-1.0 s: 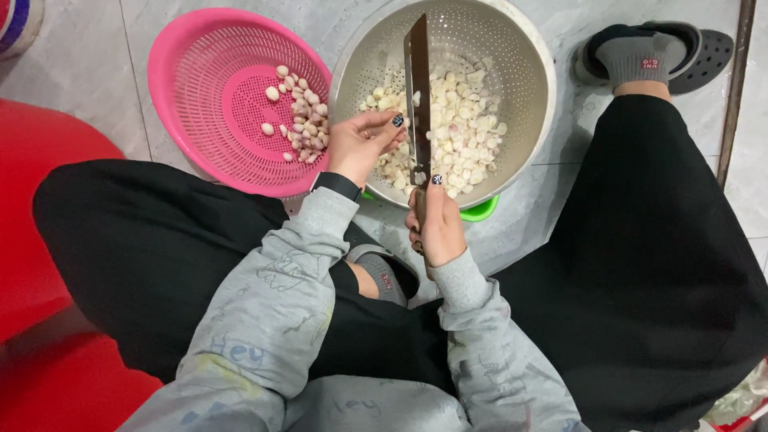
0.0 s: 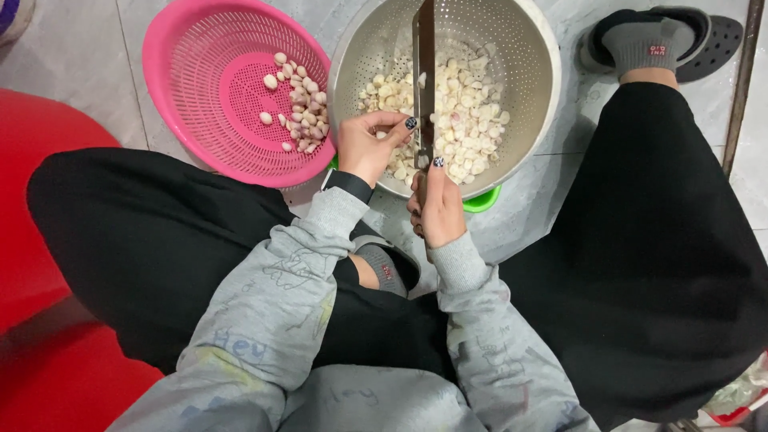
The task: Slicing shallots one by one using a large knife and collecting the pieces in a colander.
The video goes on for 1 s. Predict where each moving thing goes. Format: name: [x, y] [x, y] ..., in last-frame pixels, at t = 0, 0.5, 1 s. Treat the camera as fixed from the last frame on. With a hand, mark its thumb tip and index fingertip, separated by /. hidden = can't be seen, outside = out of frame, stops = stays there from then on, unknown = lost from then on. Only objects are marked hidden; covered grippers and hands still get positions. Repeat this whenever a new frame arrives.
large kitchen knife: [426, 102] [416, 103] [421, 118]
right hand: [443, 158]/[415, 191] [432, 164]/[408, 194] [434, 175]/[408, 205]

